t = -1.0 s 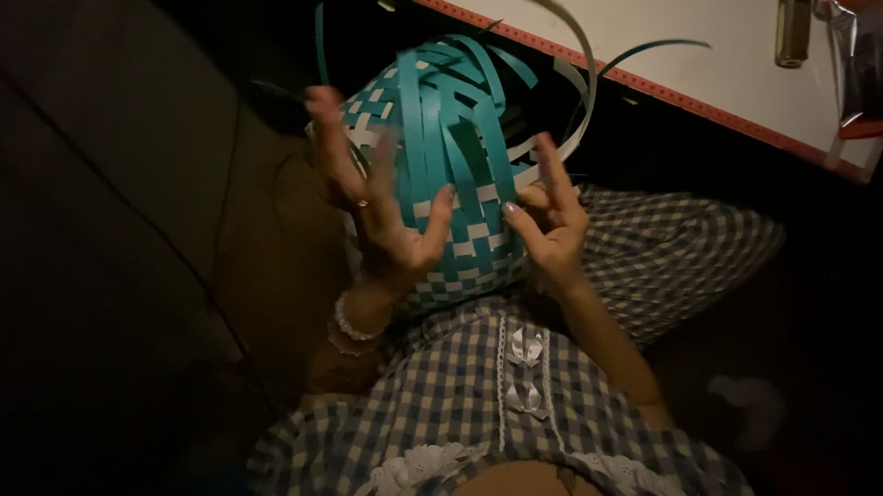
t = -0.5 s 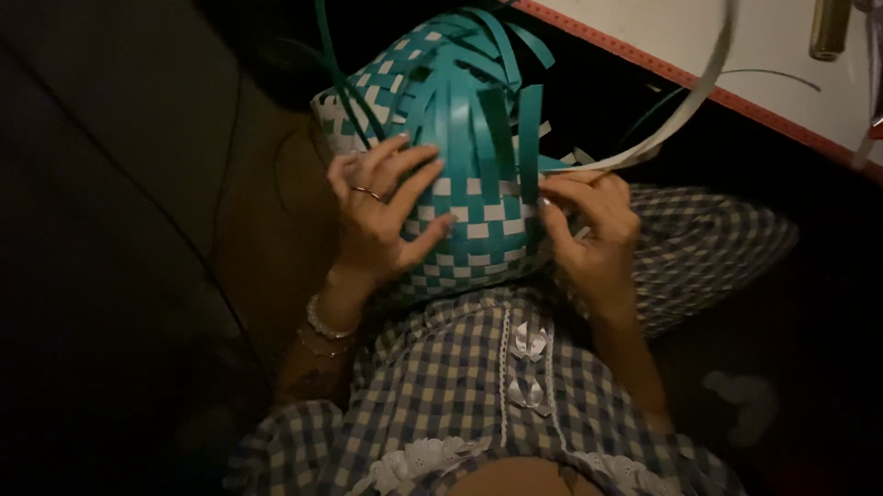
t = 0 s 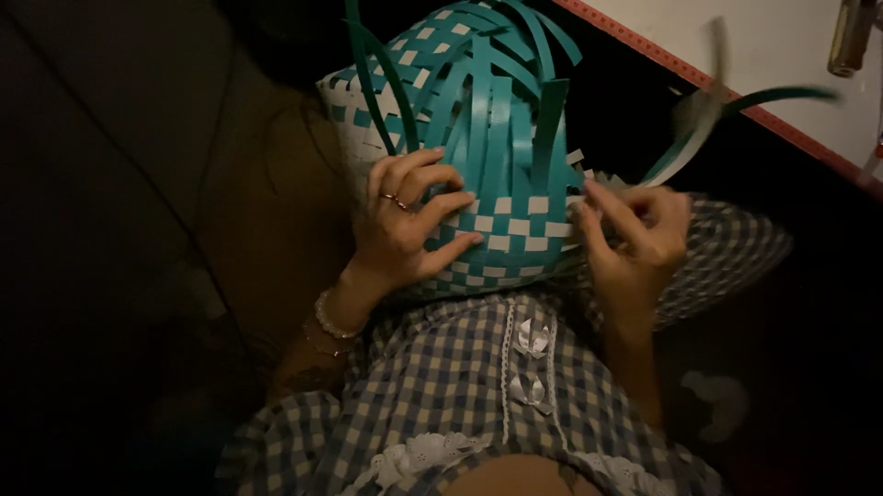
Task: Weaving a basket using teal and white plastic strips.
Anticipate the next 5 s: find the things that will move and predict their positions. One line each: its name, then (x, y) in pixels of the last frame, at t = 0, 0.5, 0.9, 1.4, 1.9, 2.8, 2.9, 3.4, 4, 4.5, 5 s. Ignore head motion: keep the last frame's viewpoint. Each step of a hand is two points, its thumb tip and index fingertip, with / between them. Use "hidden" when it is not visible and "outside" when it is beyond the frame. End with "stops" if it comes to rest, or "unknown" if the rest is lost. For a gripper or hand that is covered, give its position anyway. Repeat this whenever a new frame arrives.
teal and white woven basket: (453, 154) (456, 150) (471, 145) (475, 145) (470, 143) (456, 152) (453, 153) stops
left hand: (483, 231)/(468, 198) (514, 249)/(515, 211) (565, 194)/(580, 181) (521, 209)/(550, 166) (509, 176)/(527, 137) (513, 151)/(518, 133) (519, 154)/(519, 137) (498, 147)/(535, 143) (521, 155)/(530, 139) (502, 144)/(533, 140) (480, 140)/(522, 138)
right hand: (586, 198)/(592, 183) (569, 223)/(573, 218) (598, 218)/(606, 201) (592, 206)/(599, 199) (579, 205)/(564, 181) (561, 186)/(585, 172) (558, 188)/(580, 181) (555, 170)/(589, 148) (553, 168)/(601, 152) (588, 169)/(588, 193) (650, 216)/(647, 201)

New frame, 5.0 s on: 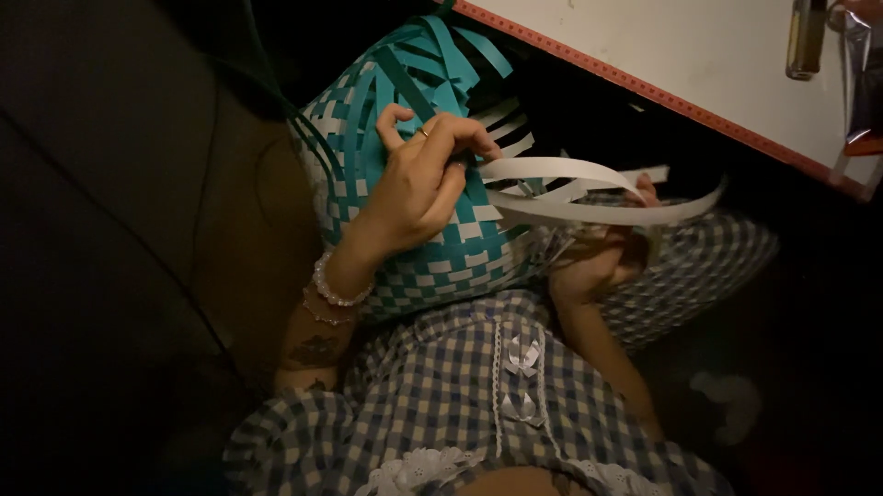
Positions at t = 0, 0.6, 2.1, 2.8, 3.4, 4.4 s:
left hand: (454, 157)/(490, 152) (462, 153)/(489, 145) (479, 189)/(497, 166) (497, 141)/(473, 140) (402, 187)/(382, 144) (462, 278)/(433, 217)
right hand: (626, 218)/(623, 203) (579, 227)/(612, 221) (550, 168)/(568, 155) (524, 199)/(536, 183) (514, 190)/(530, 175) (543, 227)/(569, 206)

